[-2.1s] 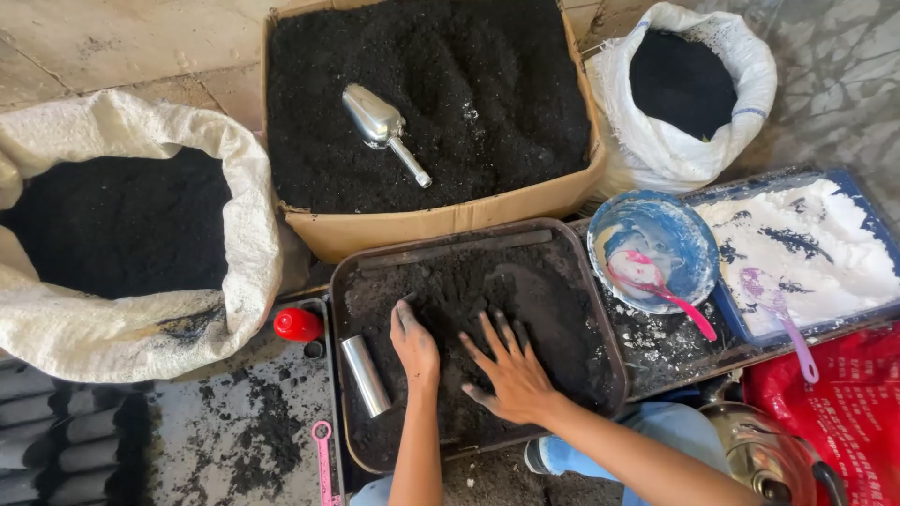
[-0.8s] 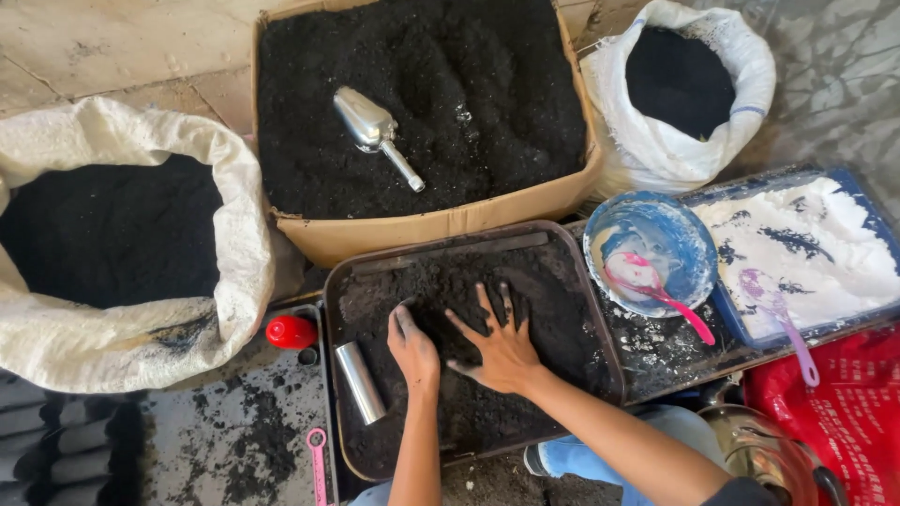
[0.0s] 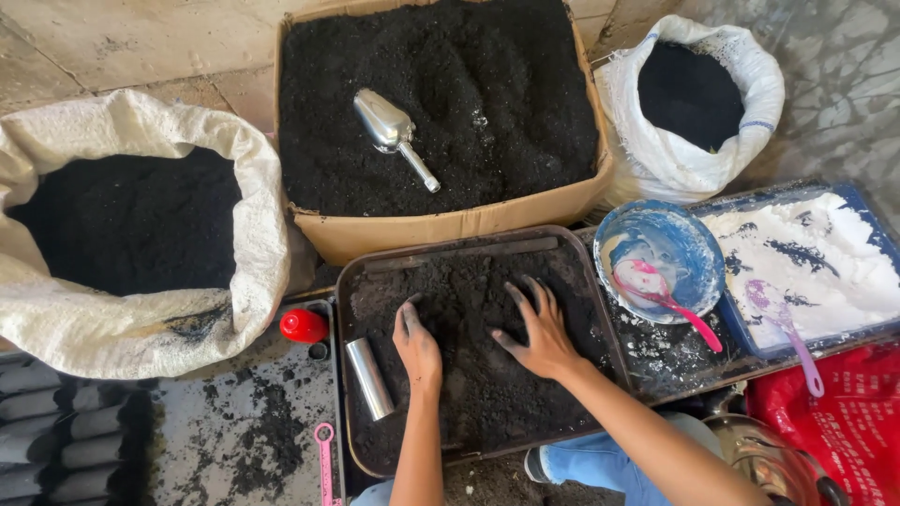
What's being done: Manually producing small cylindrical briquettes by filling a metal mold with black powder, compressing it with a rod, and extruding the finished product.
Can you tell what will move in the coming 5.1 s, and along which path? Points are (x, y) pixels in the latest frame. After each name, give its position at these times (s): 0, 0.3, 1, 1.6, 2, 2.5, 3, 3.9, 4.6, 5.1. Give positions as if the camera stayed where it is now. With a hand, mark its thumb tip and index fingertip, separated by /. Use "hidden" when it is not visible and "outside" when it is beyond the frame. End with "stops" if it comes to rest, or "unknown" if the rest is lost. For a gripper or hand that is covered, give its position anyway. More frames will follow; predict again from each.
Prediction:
left hand: (406, 301)/(417, 292) (392, 307)/(401, 296) (384, 308)/(396, 296) (396, 309)/(408, 299) (397, 309)/(412, 297) (397, 309)/(409, 297) (407, 308)/(400, 299) (451, 291)/(457, 280) (429, 341)/(414, 320) (426, 350)/(426, 322)
right hand: (496, 336)/(506, 289) (430, 320)/(430, 264) (460, 403)/(457, 345) (469, 312)/(468, 310) (484, 337)/(496, 287) (450, 342)/(442, 323) (501, 313)/(502, 285) (463, 301)/(465, 286) (451, 354)/(443, 329) (467, 349)/(458, 332)

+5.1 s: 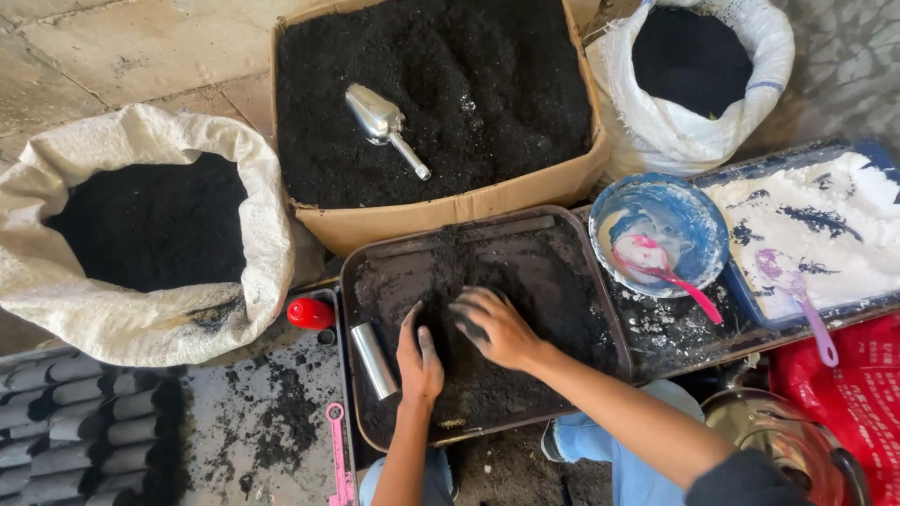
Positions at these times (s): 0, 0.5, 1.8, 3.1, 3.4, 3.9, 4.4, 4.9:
shiny metal tube mold: (374, 360) (374, 360) (374, 360) (374, 360) (374, 360) (374, 360) (375, 363) (398, 351)
left hand: (419, 328)/(419, 302) (465, 312)/(446, 280) (497, 339)/(447, 285) (420, 309)/(395, 280) (438, 309)/(424, 283) (469, 298)/(475, 274) (377, 378)/(392, 354) (394, 363)/(400, 330)
right hand: (459, 326)/(450, 310) (470, 331)/(459, 301) (461, 334)/(458, 292) (448, 330)/(438, 298) (437, 289)/(440, 270) (515, 325)/(502, 288) (506, 354)/(501, 298) (502, 338)/(505, 287)

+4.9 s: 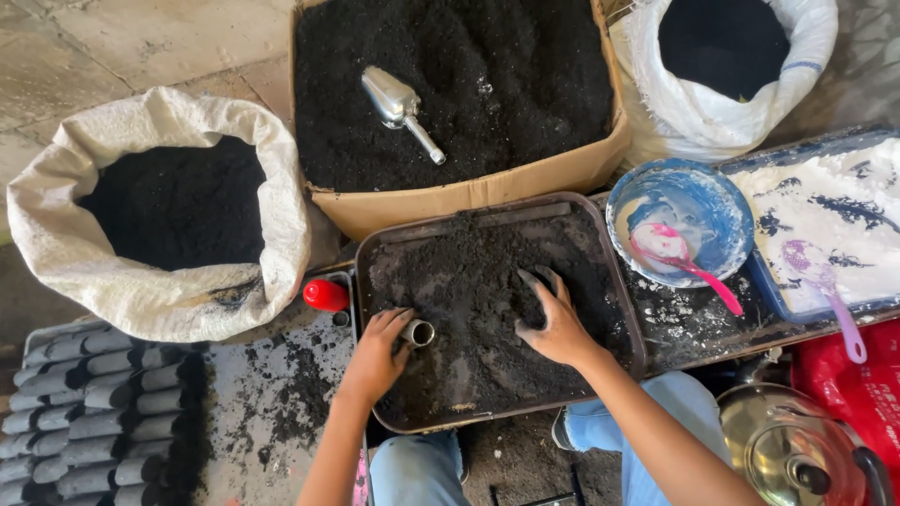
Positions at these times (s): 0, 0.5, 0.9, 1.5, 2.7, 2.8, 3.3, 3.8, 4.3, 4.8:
shiny metal tube mold: (412, 335) (419, 318) (424, 343) (432, 343) (488, 303) stops
left hand: (408, 347)/(414, 314) (437, 316)/(423, 305) (439, 337)/(426, 325) (450, 339)/(441, 324) (503, 295)/(501, 300) (504, 296)/(502, 302) (510, 295)/(504, 300) (507, 295)/(506, 297) (499, 294)/(501, 299) (500, 303)/(506, 311)
right hand: (515, 325)/(519, 274) (473, 340)/(485, 255) (442, 330)/(443, 265) (473, 327)/(470, 303) (526, 249)/(532, 259) (529, 244)/(532, 254) (482, 259)/(491, 265) (466, 304)/(463, 286) (441, 324)/(435, 265) (482, 300)/(469, 287)

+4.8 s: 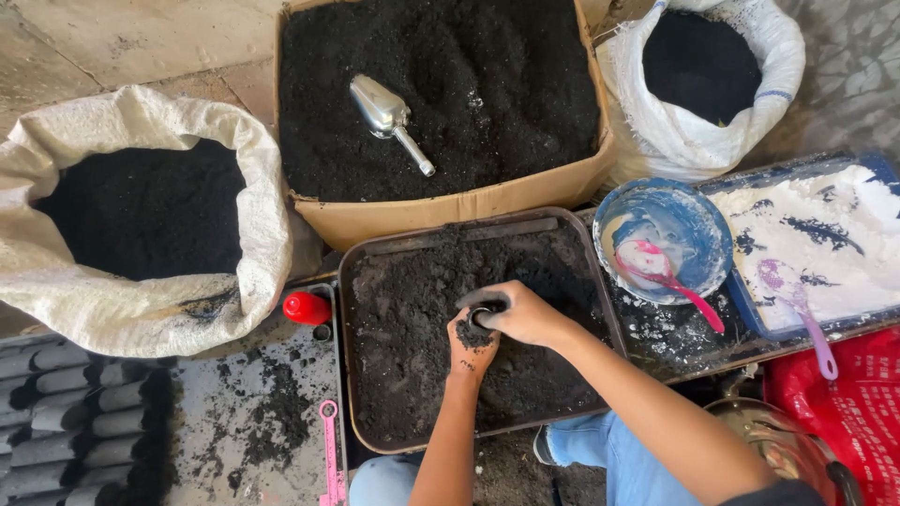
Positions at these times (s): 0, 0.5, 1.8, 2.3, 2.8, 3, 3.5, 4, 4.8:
left hand: (487, 317)/(493, 325) (488, 311)/(496, 322) (493, 316)/(486, 323) (491, 315)/(479, 324) (494, 316)/(486, 320) (496, 316)/(486, 323) (491, 314)/(486, 327) (495, 311)/(481, 309) (491, 316)/(488, 329)
right hand: (472, 315)/(458, 301) (474, 328)/(465, 315) (488, 302)/(491, 306) (450, 339)/(449, 300) (491, 285)/(482, 270) (452, 293)/(451, 267) (462, 281)/(482, 283) (461, 324)/(460, 314) (492, 292)/(493, 282)

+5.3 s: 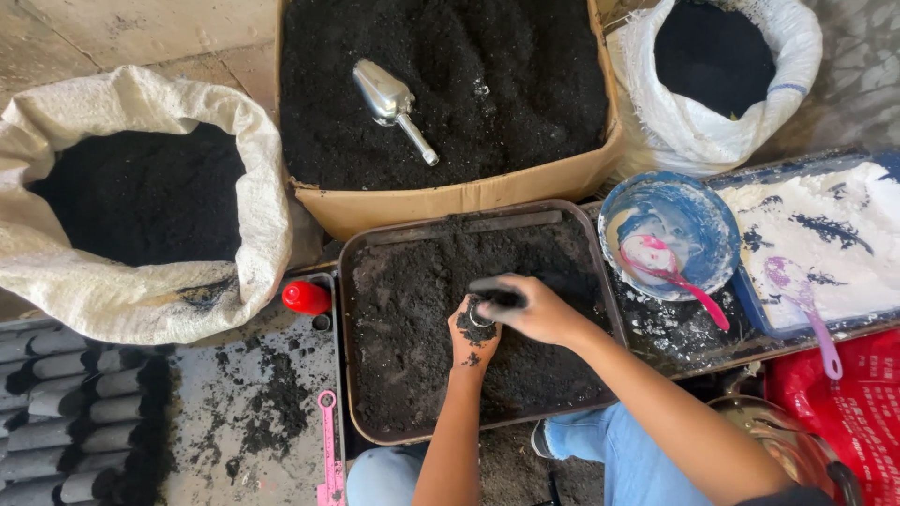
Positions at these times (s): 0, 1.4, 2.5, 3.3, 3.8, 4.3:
right hand: (475, 306)/(468, 291) (514, 298)/(507, 280) (460, 299)/(444, 279) (488, 311)/(483, 309) (512, 297)/(510, 291) (539, 241)/(530, 215)

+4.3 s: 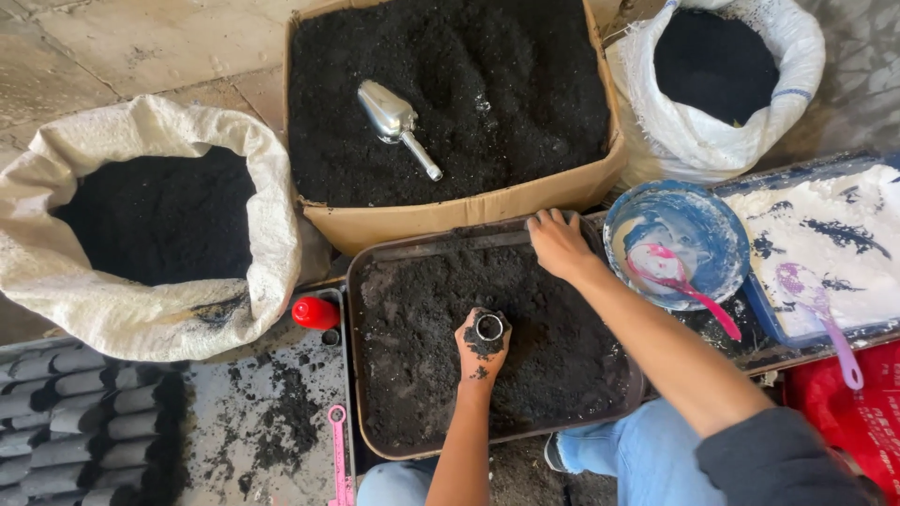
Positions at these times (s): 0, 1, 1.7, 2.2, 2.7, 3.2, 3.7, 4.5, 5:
dark tamping rod: (474, 242) (490, 222) (554, 260) (537, 294) (523, 283) (541, 265) (513, 265) (490, 274) (466, 306)
left hand: (494, 311)/(494, 329) (493, 310)/(493, 332) (499, 319)/(494, 329) (505, 317)/(496, 325) (501, 318)/(495, 323) (501, 319)/(495, 327) (495, 310)/(495, 328) (436, 303)/(448, 290) (425, 328)/(435, 334)
right hand: (543, 250)/(534, 225) (458, 202)/(463, 238) (519, 252)/(541, 303) (490, 284)/(514, 326) (486, 274)/(502, 316) (496, 256)/(529, 308) (468, 257)/(493, 304) (443, 277)/(472, 312) (430, 310)/(469, 331)

